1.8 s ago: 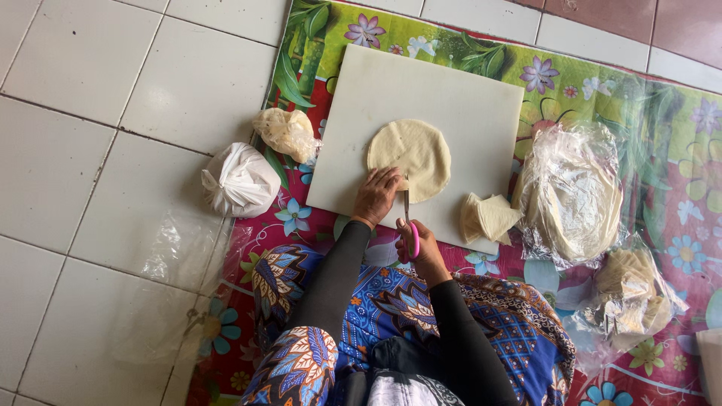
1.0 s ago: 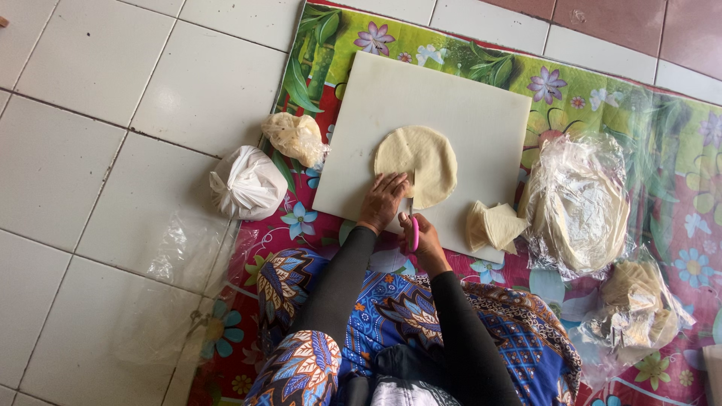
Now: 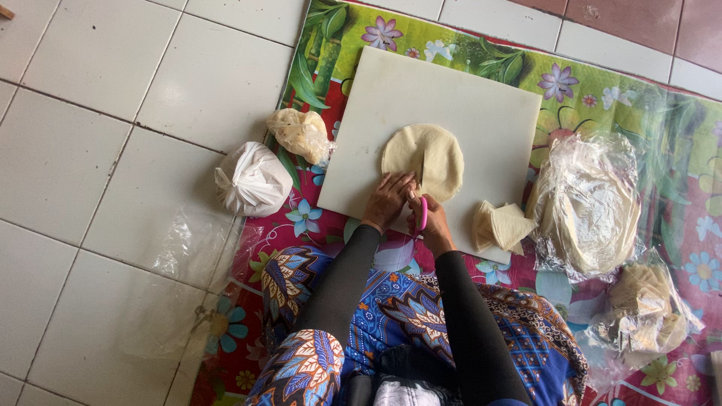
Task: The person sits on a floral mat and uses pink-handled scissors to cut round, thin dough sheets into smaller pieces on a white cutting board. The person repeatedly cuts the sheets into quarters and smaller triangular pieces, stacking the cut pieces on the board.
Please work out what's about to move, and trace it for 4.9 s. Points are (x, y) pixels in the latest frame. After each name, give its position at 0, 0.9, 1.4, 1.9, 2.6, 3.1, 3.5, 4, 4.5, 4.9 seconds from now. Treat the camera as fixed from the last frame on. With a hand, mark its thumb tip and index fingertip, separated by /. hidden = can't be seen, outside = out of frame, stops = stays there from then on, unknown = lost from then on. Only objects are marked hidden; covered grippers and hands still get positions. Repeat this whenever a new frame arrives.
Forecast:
pink-handled scissors: (422, 200) (427, 187) (427, 185) (427, 177) (429, 170) (429, 162) (438, 163) (432, 231) (419, 200) (416, 205)
stack of thin dough sheets: (423, 162) (423, 162) (423, 162) (423, 162) (423, 162) (423, 162) (423, 162) (394, 160) stops
left hand: (406, 192)/(412, 181) (406, 194)/(412, 183) (408, 194)/(415, 180) (409, 194)/(413, 184) (407, 191)/(414, 178) (407, 192)/(414, 179) (407, 194)/(413, 183) (378, 194)/(385, 185) (374, 193)/(382, 184) (389, 195)/(378, 186)
right hand: (411, 192)/(412, 206) (419, 180)/(416, 192) (417, 179)/(417, 192) (416, 171)/(419, 186) (418, 161)/(419, 178) (415, 158)/(421, 173) (427, 157)/(427, 171) (424, 233)/(425, 245) (409, 200)/(411, 213) (403, 206)/(410, 216)

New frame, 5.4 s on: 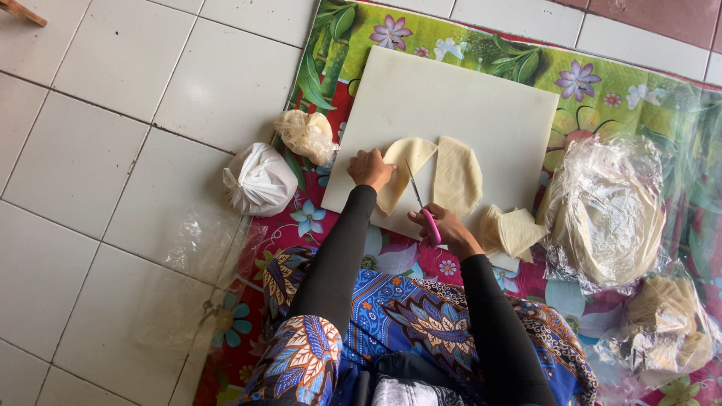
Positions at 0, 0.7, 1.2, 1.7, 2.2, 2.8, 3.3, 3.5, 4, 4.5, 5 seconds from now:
pink-handled scissors: (424, 212) (422, 210) (422, 212) (420, 210) (418, 211) (416, 206) (415, 197) (414, 198) (412, 191) (416, 198) (430, 235)
stack of thin dough sheets: (403, 167) (399, 168) (401, 171) (400, 170) (401, 168) (401, 172) (399, 171) (396, 174) (388, 178) (384, 181) (378, 190)
left hand: (392, 165)/(379, 159) (399, 173)/(394, 155) (397, 175)/(390, 157) (398, 175)/(389, 156) (398, 165)/(393, 161) (400, 170)/(394, 165) (398, 170)/(395, 164) (399, 169)/(398, 160) (398, 170)/(397, 157) (392, 172)/(392, 161) (382, 191)/(370, 154)
right hand: (410, 213)/(419, 222) (409, 210)/(415, 220) (411, 211)/(418, 225) (409, 208)/(414, 222) (406, 211)/(413, 223) (404, 206)/(410, 216) (403, 196)/(409, 209) (401, 197)/(408, 210) (401, 189)/(406, 202) (409, 200)/(412, 213) (420, 240)/(422, 246)

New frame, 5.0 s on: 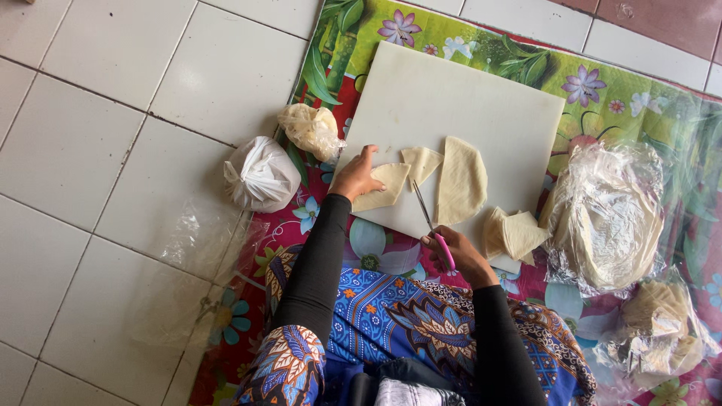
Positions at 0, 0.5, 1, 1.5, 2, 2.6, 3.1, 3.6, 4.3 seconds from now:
pink-handled scissors: (434, 233) (426, 246) (417, 236) (415, 225) (417, 229) (410, 222) (410, 223) (408, 218) (405, 214)
left hand: (385, 187)/(373, 150) (375, 179)/(364, 171) (378, 188)/(378, 173) (377, 190)/(382, 177) (379, 191)/(378, 185) (380, 193)/(381, 188) (382, 184)/(382, 186) (383, 186)/(386, 186) (382, 188)/(381, 190)
right hand: (424, 238)/(425, 243) (416, 252)/(420, 261) (410, 241)/(415, 251) (406, 231)/(411, 239) (406, 239)/(413, 242) (398, 226)/(404, 235) (399, 229)/(407, 233) (395, 224)/(403, 228) (391, 219)/(400, 221)

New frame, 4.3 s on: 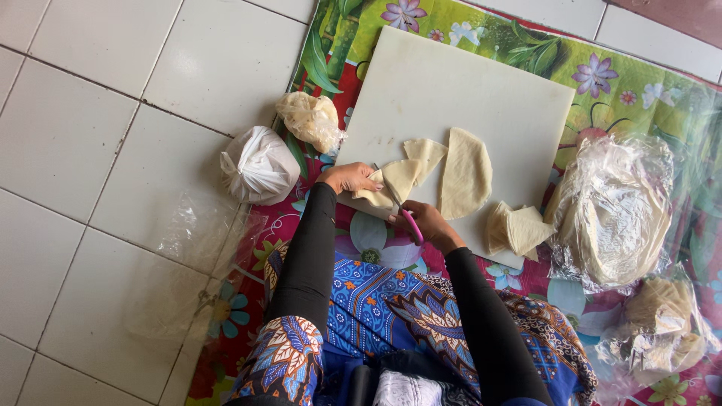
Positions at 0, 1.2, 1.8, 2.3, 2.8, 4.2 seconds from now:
pink-handled scissors: (404, 213) (469, 257) (488, 257) (634, 283) (617, 269) (529, 254)
stack of thin dough sheets: (386, 184) (430, 174) (428, 174) (525, 223) (528, 234) (528, 234)
half-round dough stack: (466, 174) (466, 174) (466, 174) (466, 174) (459, 163) (427, 158)
left hand: (380, 187)/(379, 188) (425, 180)/(423, 156) (426, 173)/(422, 147) (540, 229)/(523, 212) (491, 166)/(484, 146) (408, 166)/(400, 161)
right hand: (389, 219)/(398, 220) (455, 268)/(470, 261) (474, 262)/(484, 254) (631, 272)/(622, 272) (610, 258)/(603, 259) (521, 244)/(519, 239)

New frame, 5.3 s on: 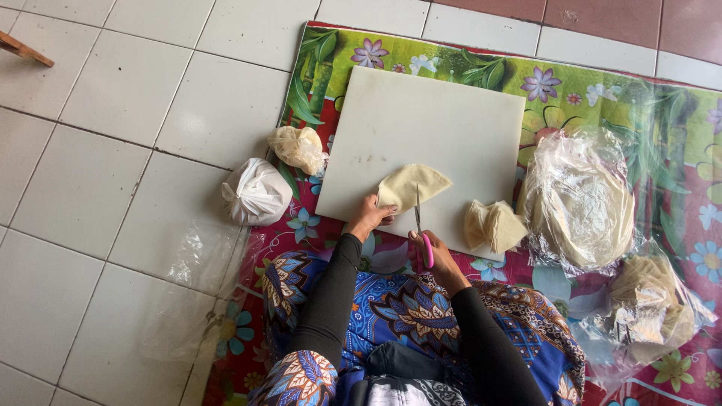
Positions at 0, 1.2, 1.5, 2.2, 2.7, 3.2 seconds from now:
left hand: (395, 206)/(390, 205) (406, 210)/(406, 196) (407, 208)/(408, 202) (408, 210)/(408, 202) (410, 214)/(410, 203) (410, 216)/(412, 204)

